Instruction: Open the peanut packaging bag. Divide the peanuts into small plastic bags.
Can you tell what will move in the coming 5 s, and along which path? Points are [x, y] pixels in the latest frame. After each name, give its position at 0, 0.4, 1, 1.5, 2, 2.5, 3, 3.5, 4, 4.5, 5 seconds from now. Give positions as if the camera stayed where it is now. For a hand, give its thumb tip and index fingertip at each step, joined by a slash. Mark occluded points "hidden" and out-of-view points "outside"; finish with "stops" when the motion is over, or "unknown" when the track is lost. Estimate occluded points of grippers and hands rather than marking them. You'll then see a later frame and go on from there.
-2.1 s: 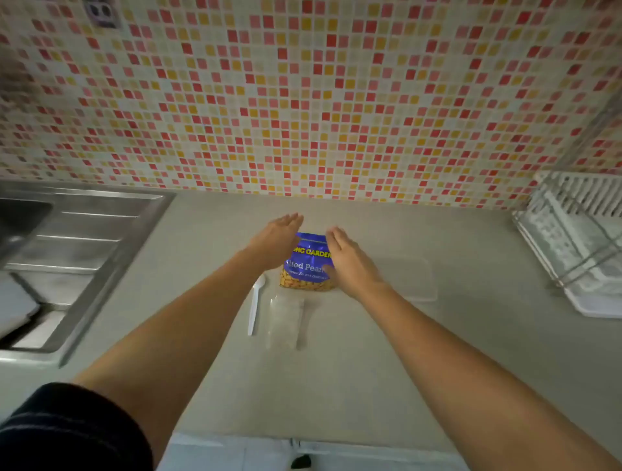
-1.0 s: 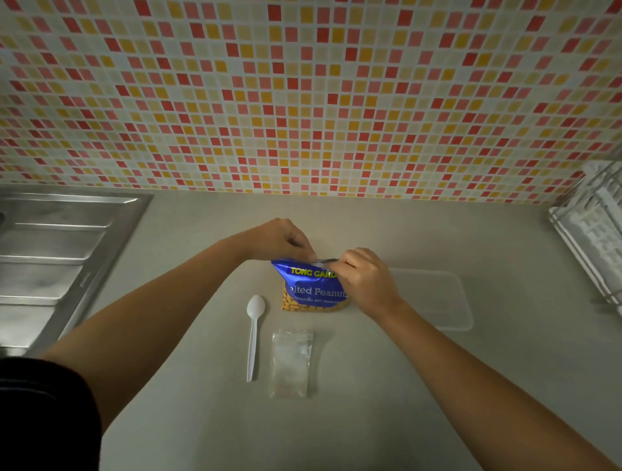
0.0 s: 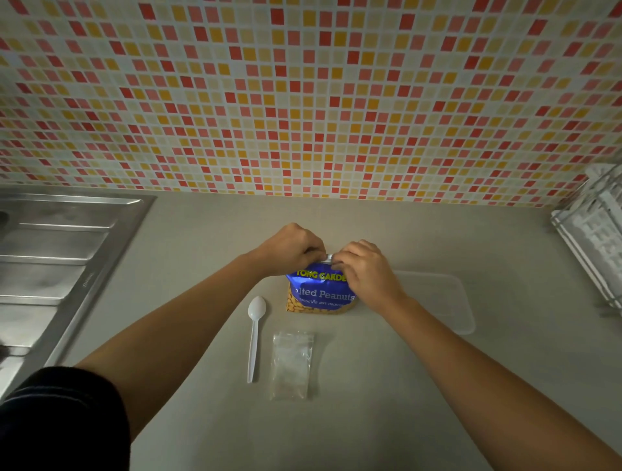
small clear zip bag: hidden hidden hidden hidden hidden [294, 363] [302, 366] [324, 316] [330, 293] [332, 272] [332, 272]
left hand: [320, 249]/[318, 252] [328, 235]/[321, 240] [314, 251]/[312, 248] [304, 262]/[310, 245] [301, 259]/[306, 248] [286, 355]/[292, 336] [295, 335]/[297, 335] [293, 298]/[303, 301] [303, 272]/[312, 272] [297, 251]/[308, 255] [310, 260]/[318, 263]
right hand: [341, 261]/[333, 265] [331, 276]/[331, 278] [347, 265]/[341, 248] [343, 274]/[342, 244] [346, 276]/[343, 258] [327, 374]/[334, 343] [323, 366]/[318, 342] [325, 332]/[324, 300] [345, 302]/[349, 289] [352, 292]/[356, 262] [310, 290]/[334, 240]

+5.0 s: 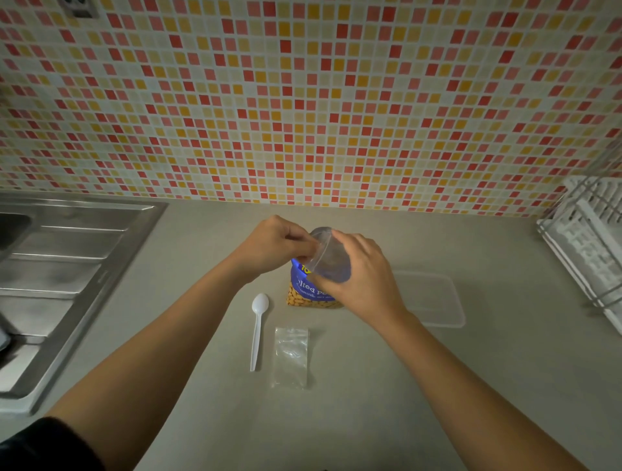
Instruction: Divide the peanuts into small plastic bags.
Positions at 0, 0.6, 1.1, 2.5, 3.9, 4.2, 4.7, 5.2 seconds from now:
white plastic spoon: [258, 328] [258, 328] [258, 320] [299, 234] [311, 248] [306, 248] [292, 219] [325, 180]
small clear zip bag: [330, 258] [341, 255] [341, 254] [359, 250] [365, 247] [366, 246] [357, 246] [340, 218]
left hand: [311, 248]/[318, 251] [265, 274]/[260, 285] [251, 336]/[248, 341] [296, 213]/[295, 219] [293, 228]/[302, 242] [280, 225]/[286, 232] [263, 195]/[266, 200] [319, 147]/[315, 160]
right hand: [311, 274]/[333, 230] [321, 263]/[342, 236] [319, 258]/[344, 233] [339, 249]/[356, 231] [347, 246]/[361, 231] [350, 245]/[364, 228] [336, 253]/[352, 229] [322, 223]/[340, 205]

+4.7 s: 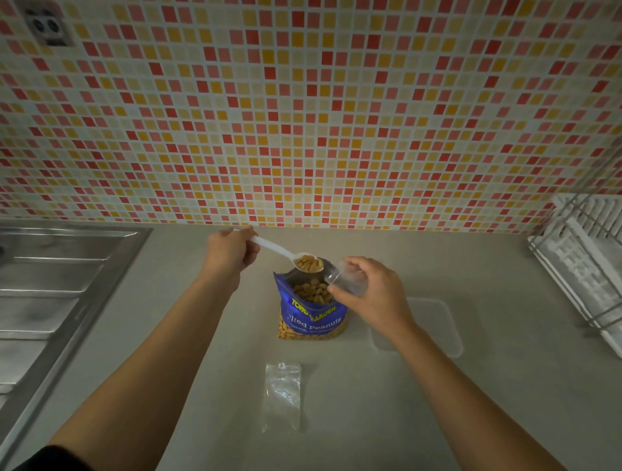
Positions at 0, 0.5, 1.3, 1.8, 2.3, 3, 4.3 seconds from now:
white plastic spoon: [281, 251] [312, 221] [301, 276] [288, 274] [296, 229] [298, 280] [294, 274]
small clear zip bag: [349, 279] [331, 253] [356, 285] [355, 281] [339, 270] [354, 286] [506, 421]
left hand: [249, 227]/[253, 230] [305, 187]/[301, 199] [284, 252]/[291, 263] [255, 250]/[261, 256] [275, 193]/[280, 205] [286, 251]/[271, 250] [461, 421]/[454, 392]
right hand: [327, 287]/[343, 260] [312, 258]/[330, 237] [335, 273]/[350, 262] [334, 281]/[351, 254] [314, 266]/[333, 246] [340, 251]/[358, 249] [473, 388]/[474, 386]

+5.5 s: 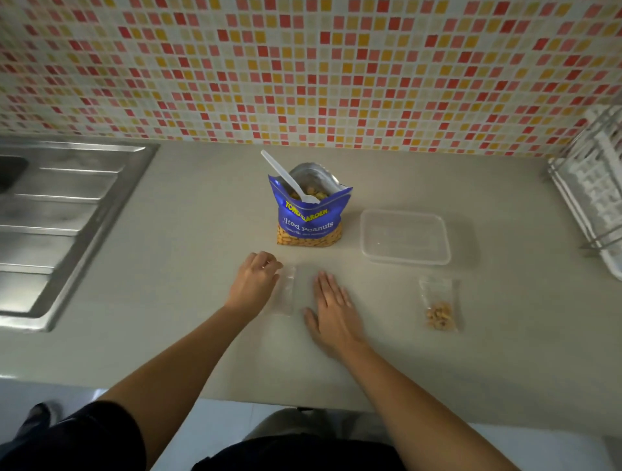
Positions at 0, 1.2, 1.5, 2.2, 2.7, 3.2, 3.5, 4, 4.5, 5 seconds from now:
white plastic spoon: [290, 180] [290, 180] [290, 180] [290, 180] [293, 177] [284, 185] [282, 182] [277, 171] [273, 167] [277, 137]
small clear zip bag: [281, 289] [299, 258] [304, 243] [317, 219] [338, 187] [341, 186] [343, 186] [339, 182] [329, 182] [320, 174]
left hand: [273, 284]/[276, 275] [272, 248]/[271, 238] [279, 235]/[280, 221] [295, 201]/[296, 184] [280, 149]/[279, 162] [273, 165]/[280, 174] [265, 165]/[275, 170] [248, 150]/[259, 156] [244, 149]/[254, 154] [258, 113]/[267, 121]
right hand: [305, 313]/[315, 295] [303, 264]/[313, 240] [320, 259]/[326, 223] [299, 227]/[316, 194] [316, 188]/[340, 162] [318, 188]/[336, 171] [321, 187]/[340, 170] [317, 192]/[337, 163] [309, 194]/[328, 171] [299, 185]/[318, 164]

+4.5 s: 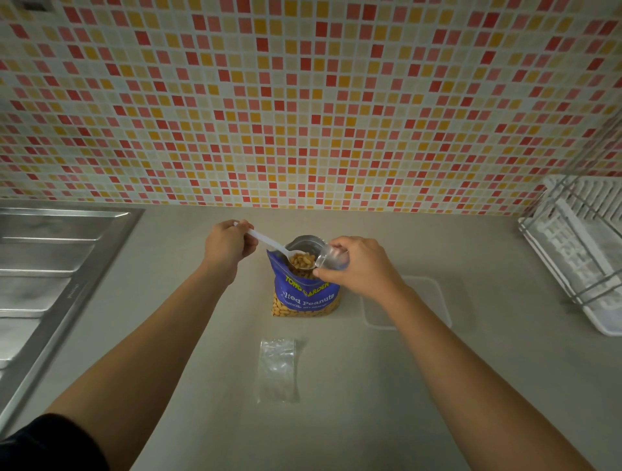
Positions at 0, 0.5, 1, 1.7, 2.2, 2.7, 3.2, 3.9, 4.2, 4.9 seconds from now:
white plastic spoon: [274, 244] [283, 221] [275, 185] [296, 253] [278, 249] [282, 212] [279, 214] [281, 255] stops
small clear zip bag: [331, 257] [322, 250] [337, 239] [347, 255] [344, 252] [323, 246] [340, 260] [360, 261] [377, 265] [416, 378]
left hand: [241, 224]/[252, 227] [259, 192]/[267, 199] [242, 154]/[253, 160] [273, 231]/[283, 236] [247, 229]/[257, 234] [256, 177]/[266, 187] [239, 190]/[250, 194] [285, 224]/[272, 213] [371, 286]/[367, 270] [410, 386]/[402, 360]
right hand: [313, 272]/[328, 245] [302, 263]/[319, 239] [315, 234]/[333, 222] [329, 246]/[341, 237] [321, 253]/[342, 232] [302, 249]/[323, 227] [319, 239]/[338, 236] [347, 227]/[362, 234] [361, 237]/[378, 244] [424, 353]/[424, 350]

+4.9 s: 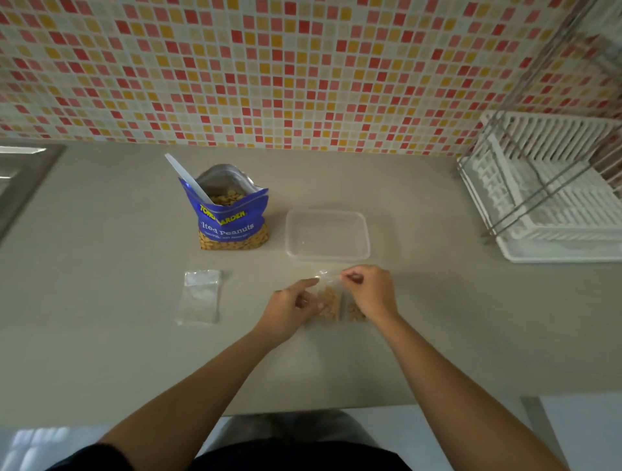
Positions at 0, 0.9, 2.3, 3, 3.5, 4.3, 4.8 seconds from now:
white plastic spoon: [189, 180] [189, 180] [189, 180] [189, 180] [189, 180] [200, 177] [204, 190]
small clear zip bag: [328, 298] [295, 302] stops
small clear zip bag: hidden [203, 298] [216, 281] [217, 265] [223, 254] [246, 189] [248, 186]
left hand: [321, 306]/[318, 284] [198, 285]/[201, 279] [189, 272]/[194, 264] [198, 255]/[199, 259] [214, 241]/[216, 247] [180, 145]/[175, 160] [178, 169]/[192, 175]
right hand: [339, 278]/[341, 276] [232, 307]/[246, 293] [225, 280]/[228, 275] [206, 283]/[231, 239] [214, 264]/[229, 234] [224, 185]/[249, 166] [230, 182]/[254, 169]

